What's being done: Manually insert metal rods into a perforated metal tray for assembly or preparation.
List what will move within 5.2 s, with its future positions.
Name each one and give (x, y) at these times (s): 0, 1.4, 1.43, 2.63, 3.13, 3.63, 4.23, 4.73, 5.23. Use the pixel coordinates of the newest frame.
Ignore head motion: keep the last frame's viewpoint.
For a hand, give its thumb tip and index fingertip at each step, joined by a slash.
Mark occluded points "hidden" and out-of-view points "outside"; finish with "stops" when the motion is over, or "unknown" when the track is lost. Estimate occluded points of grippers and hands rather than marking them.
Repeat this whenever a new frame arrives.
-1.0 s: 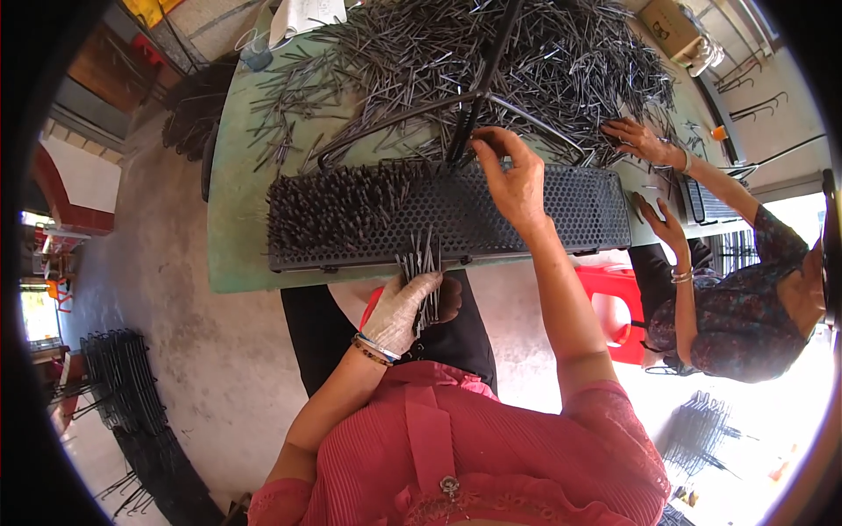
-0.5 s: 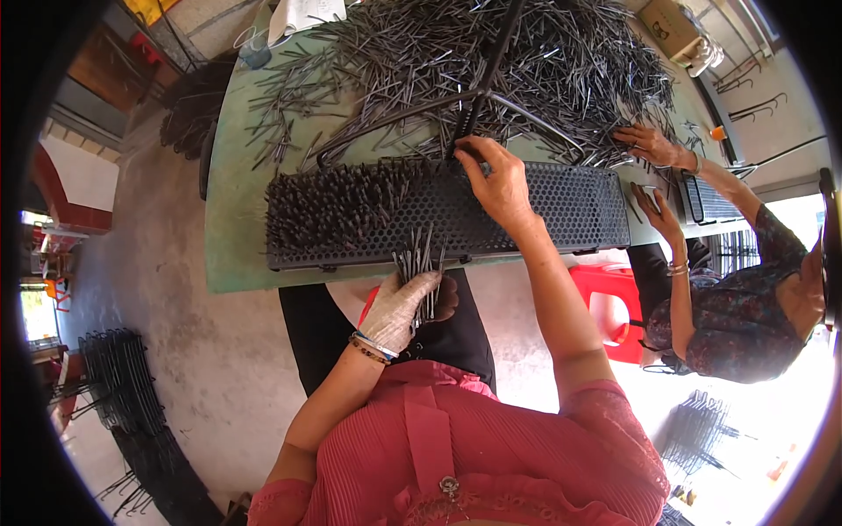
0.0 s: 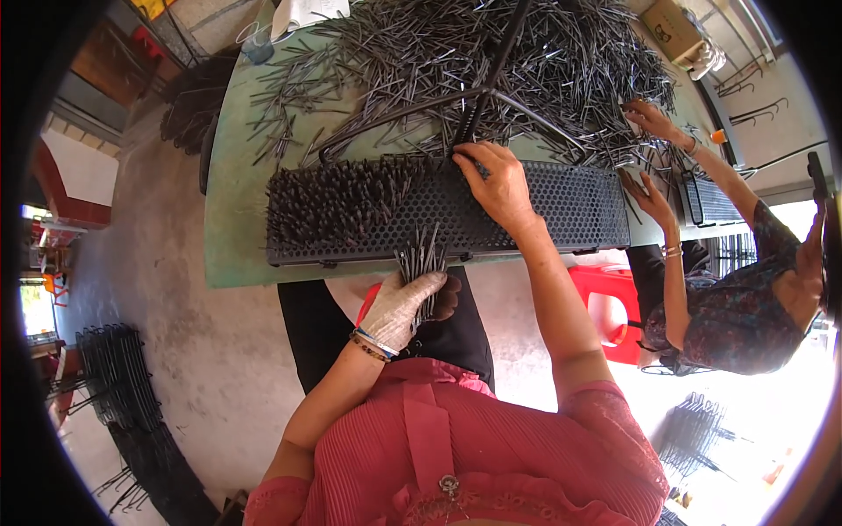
thin dark metal rod: hidden hidden hidden hidden hidden hidden hidden (458, 234) (457, 154)
right hand: (462, 159)/(462, 148) (453, 154)/(461, 143) (452, 155)/(459, 143) (453, 161)/(458, 149) (447, 211)/(442, 217) (451, 146)/(450, 135) (436, 206)/(448, 193) (467, 204)/(463, 198) (467, 152)/(470, 139)

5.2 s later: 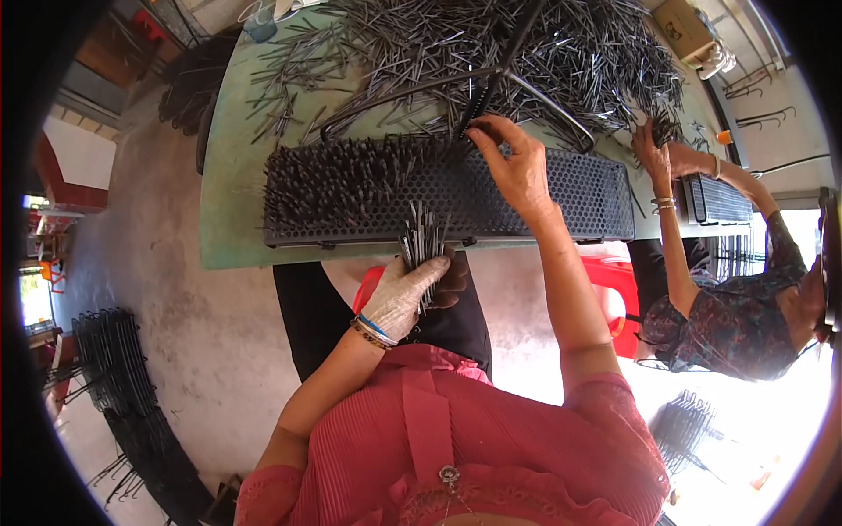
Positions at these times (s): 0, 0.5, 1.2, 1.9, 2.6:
thin dark metal rod: (464, 135) (455, 143) (455, 151) hidden hidden
thin dark metal rod: hidden hidden hidden (453, 214) (424, 145)
left hand: (442, 260)/(449, 255) (439, 261)/(446, 256) (439, 258)/(448, 253) (426, 245)/(437, 244) (435, 257)/(441, 253)
right hand: (475, 135)/(478, 121) (462, 147)/(464, 132) (458, 159)/(464, 143) (458, 185)/(459, 183) (432, 149)/(437, 133)

